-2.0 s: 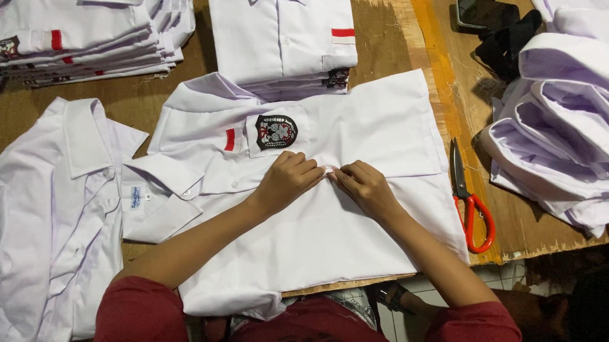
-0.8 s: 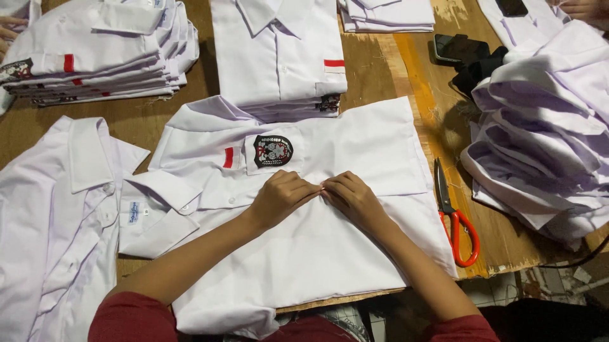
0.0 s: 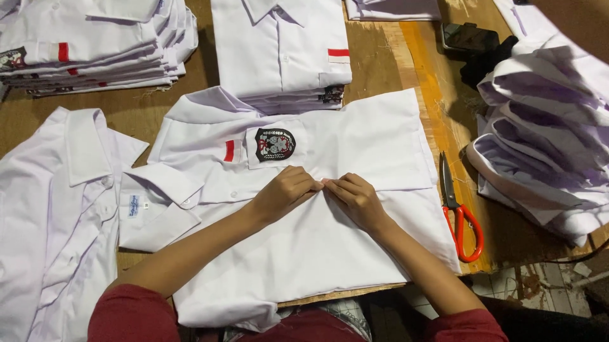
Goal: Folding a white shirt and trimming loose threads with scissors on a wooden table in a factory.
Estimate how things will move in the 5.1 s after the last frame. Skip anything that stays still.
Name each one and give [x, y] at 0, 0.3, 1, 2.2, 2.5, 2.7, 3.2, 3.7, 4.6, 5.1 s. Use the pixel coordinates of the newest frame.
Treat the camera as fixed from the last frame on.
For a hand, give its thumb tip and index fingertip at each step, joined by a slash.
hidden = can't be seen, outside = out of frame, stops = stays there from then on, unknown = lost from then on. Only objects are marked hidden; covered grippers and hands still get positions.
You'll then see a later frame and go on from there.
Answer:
white shirt with black pocket badge: [303, 199] [303, 198] [304, 197] [299, 201] [285, 203] stops
left hand: [319, 190]/[318, 191] [318, 187]/[317, 181] [320, 187]/[319, 188] [295, 201]/[306, 181] [269, 208]/[289, 193] [268, 212]/[285, 186] [262, 205]/[276, 180] [314, 200]/[316, 181] [346, 183]/[342, 180] [345, 185]/[340, 182]
right hand: [327, 187]/[325, 185] [328, 186]/[324, 182] [328, 184]/[326, 180] [371, 194]/[360, 181] [397, 185]/[382, 171] [394, 181]/[381, 169] [398, 179]/[384, 169] [364, 193]/[355, 177] [356, 192]/[354, 190] [379, 170]/[376, 169]

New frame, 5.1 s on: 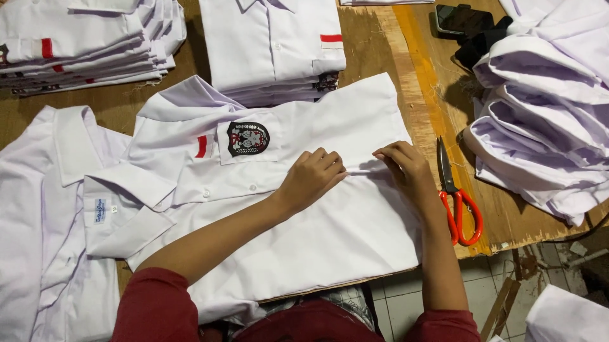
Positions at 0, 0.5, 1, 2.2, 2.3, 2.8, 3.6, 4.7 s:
right hand: [377, 157]/[375, 157] [357, 174]/[357, 167] [385, 148]/[386, 147] [352, 181]/[354, 176] [351, 179]/[353, 176] [354, 180]/[356, 180] [357, 179]/[353, 177] [348, 178]/[353, 173]

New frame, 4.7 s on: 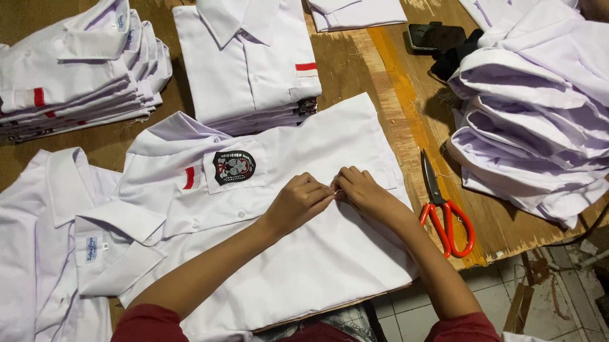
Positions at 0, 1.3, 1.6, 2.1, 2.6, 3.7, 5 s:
left hand: [335, 197]/[331, 196] [330, 193]/[333, 182] [332, 193]/[334, 188] [337, 197]/[337, 192] [335, 202]/[334, 198] [346, 178]/[357, 166] [357, 167]/[367, 153]
right hand: [335, 198]/[339, 192] [340, 186]/[339, 190] [340, 187]/[335, 189] [365, 177]/[363, 177] [370, 123]/[376, 117] [369, 190]/[384, 162] [392, 190]/[405, 178]

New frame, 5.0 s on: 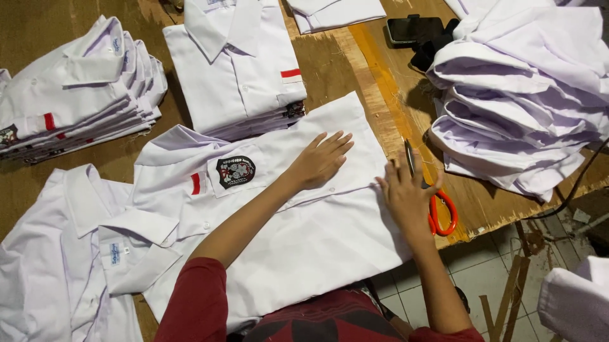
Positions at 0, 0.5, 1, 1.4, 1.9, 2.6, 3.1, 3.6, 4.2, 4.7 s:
white shirt with black pocket badge: [271, 215] [271, 212] [277, 209] [283, 208] [284, 215] [289, 216] [279, 219] [280, 240] [281, 258] [298, 247]
left hand: [343, 158]/[352, 143] [350, 110]/[344, 87] [367, 90]/[355, 90] [374, 111]/[368, 90] [270, 210]/[271, 182] [161, 174]/[142, 170] [141, 172]/[129, 161] [170, 156]/[165, 140] [266, 103]/[267, 97] [234, 158]/[227, 160]
right hand: [377, 176]/[388, 164] [397, 234]/[409, 229] [402, 243]/[415, 249] [415, 234]/[435, 219] [332, 196]/[329, 167] [325, 137]/[328, 118] [294, 149]/[294, 122] [315, 198]/[310, 186] [296, 232]/[308, 235] [344, 235]/[367, 233]

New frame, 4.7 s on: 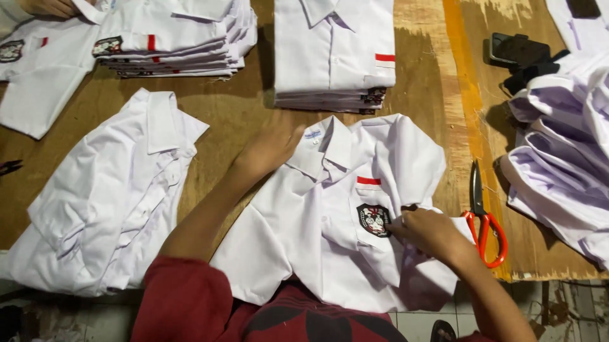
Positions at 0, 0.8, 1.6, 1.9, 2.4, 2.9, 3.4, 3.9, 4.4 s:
white shirt with black pocket badge: [338, 228] [329, 226] [327, 220] [326, 220] [325, 220] [326, 219] [326, 220] [328, 216] [317, 220]
left hand: [306, 125]/[295, 125] [295, 110]/[296, 111] [297, 135]/[299, 125] [300, 136]/[299, 126] [304, 131]/[294, 142] [296, 124]/[292, 142] [298, 133]/[295, 137] [310, 142]/[310, 115] [286, 133]/[273, 116]
right hand: [385, 232]/[407, 238] [347, 137]/[354, 122] [342, 142]/[344, 123] [340, 140]/[342, 122] [338, 139]/[339, 123] [342, 137]/[343, 122] [348, 134]/[343, 121] [340, 137]/[337, 120] [413, 167]/[406, 161]

